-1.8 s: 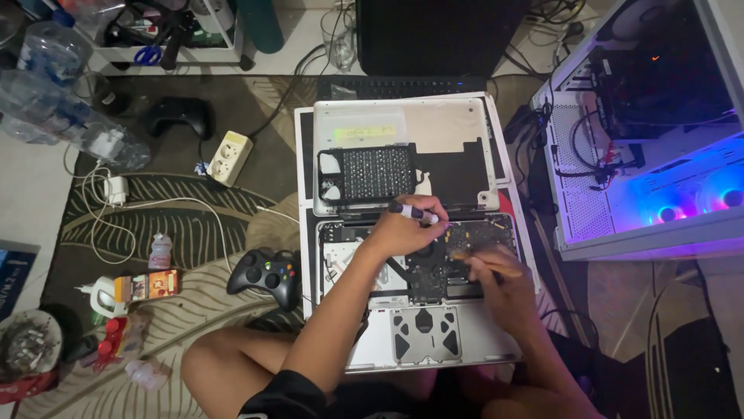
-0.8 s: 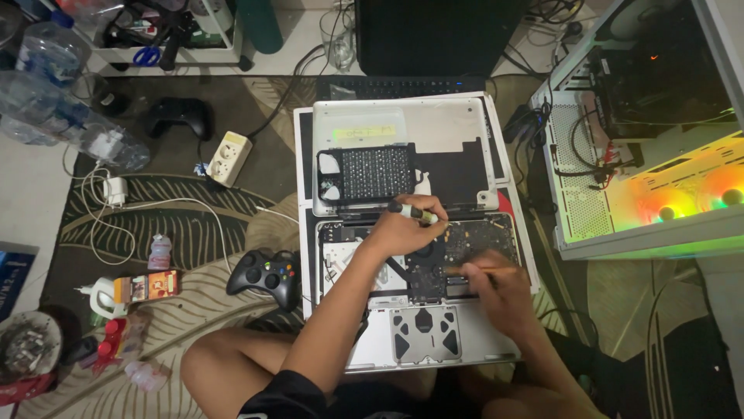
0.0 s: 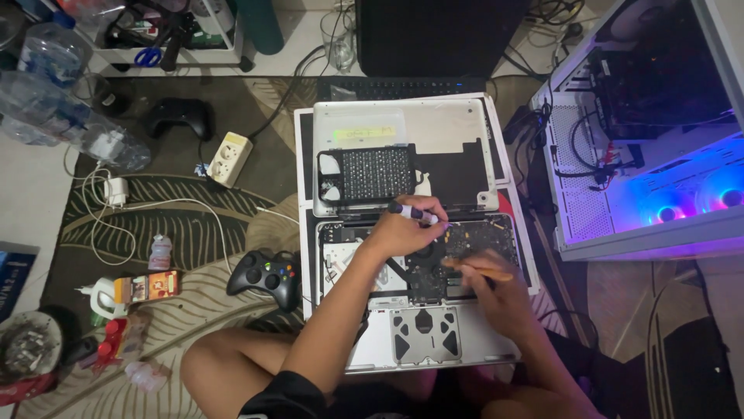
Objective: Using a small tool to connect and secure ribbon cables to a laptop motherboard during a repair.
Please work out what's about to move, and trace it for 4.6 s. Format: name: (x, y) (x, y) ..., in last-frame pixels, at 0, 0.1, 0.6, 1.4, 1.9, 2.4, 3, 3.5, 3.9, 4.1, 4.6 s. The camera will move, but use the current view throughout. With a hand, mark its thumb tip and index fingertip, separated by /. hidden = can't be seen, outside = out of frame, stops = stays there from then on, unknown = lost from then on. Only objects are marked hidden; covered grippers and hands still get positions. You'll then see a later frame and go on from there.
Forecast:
right hand: (460, 270)/(453, 276) (457, 272)/(462, 297) (457, 270)/(459, 292) (463, 272)/(470, 296) (464, 269)/(463, 295) (469, 268)/(469, 297) (463, 267)/(465, 297) (465, 270)/(471, 300) (466, 266)/(464, 287) (470, 268)/(468, 293) (469, 266)/(470, 298)

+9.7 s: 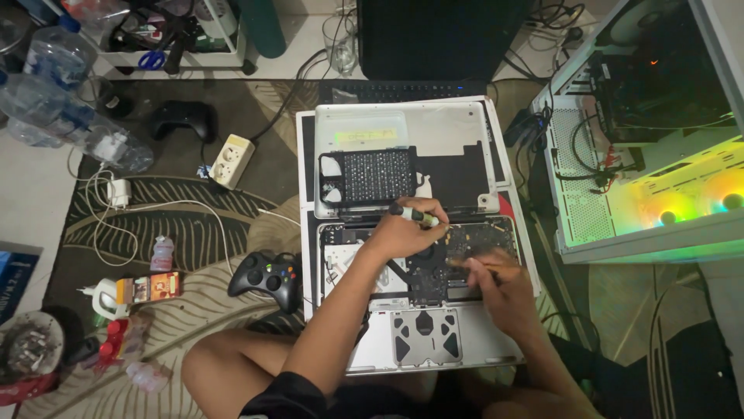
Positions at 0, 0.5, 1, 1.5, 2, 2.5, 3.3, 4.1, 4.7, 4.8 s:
right hand: (472, 263)/(467, 287) (473, 267)/(465, 290) (469, 270)/(472, 305) (465, 270)/(469, 300) (469, 263)/(468, 285) (474, 260)/(472, 288) (472, 265)/(462, 283) (468, 270)/(461, 288) (468, 270)/(470, 298) (476, 262)/(474, 287)

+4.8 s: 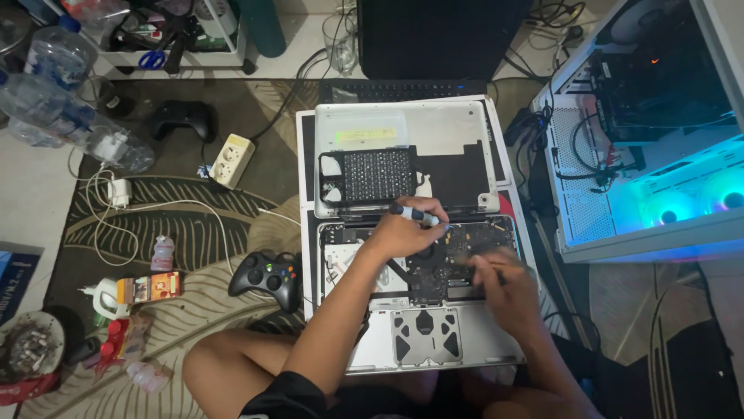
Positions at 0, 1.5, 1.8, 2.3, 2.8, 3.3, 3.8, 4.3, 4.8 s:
right hand: (477, 262)/(475, 286) (470, 267)/(466, 275) (469, 268)/(463, 272) (472, 264)/(473, 294) (468, 270)/(470, 301) (468, 267)/(473, 301) (472, 264)/(471, 292) (473, 262)/(473, 290) (472, 269)/(472, 298)

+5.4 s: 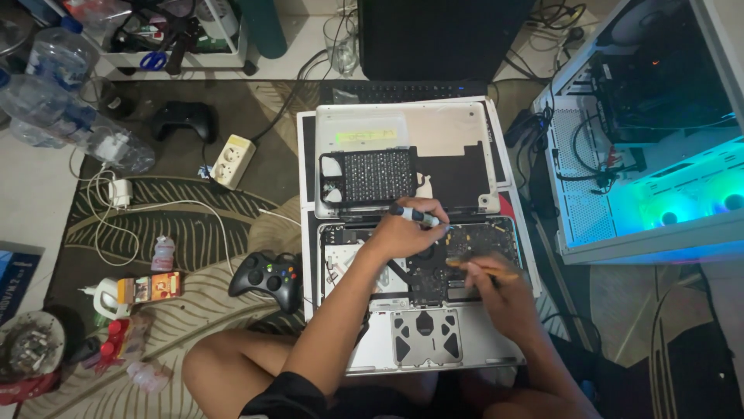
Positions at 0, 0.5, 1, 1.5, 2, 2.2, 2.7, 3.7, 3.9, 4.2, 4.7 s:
right hand: (471, 266)/(465, 287) (467, 268)/(464, 280) (473, 264)/(469, 288) (473, 266)/(472, 296) (472, 267)/(467, 294) (465, 270)/(470, 300) (465, 271)/(475, 306) (469, 267)/(471, 293) (470, 266)/(474, 293) (468, 266)/(463, 279) (471, 268)/(470, 292)

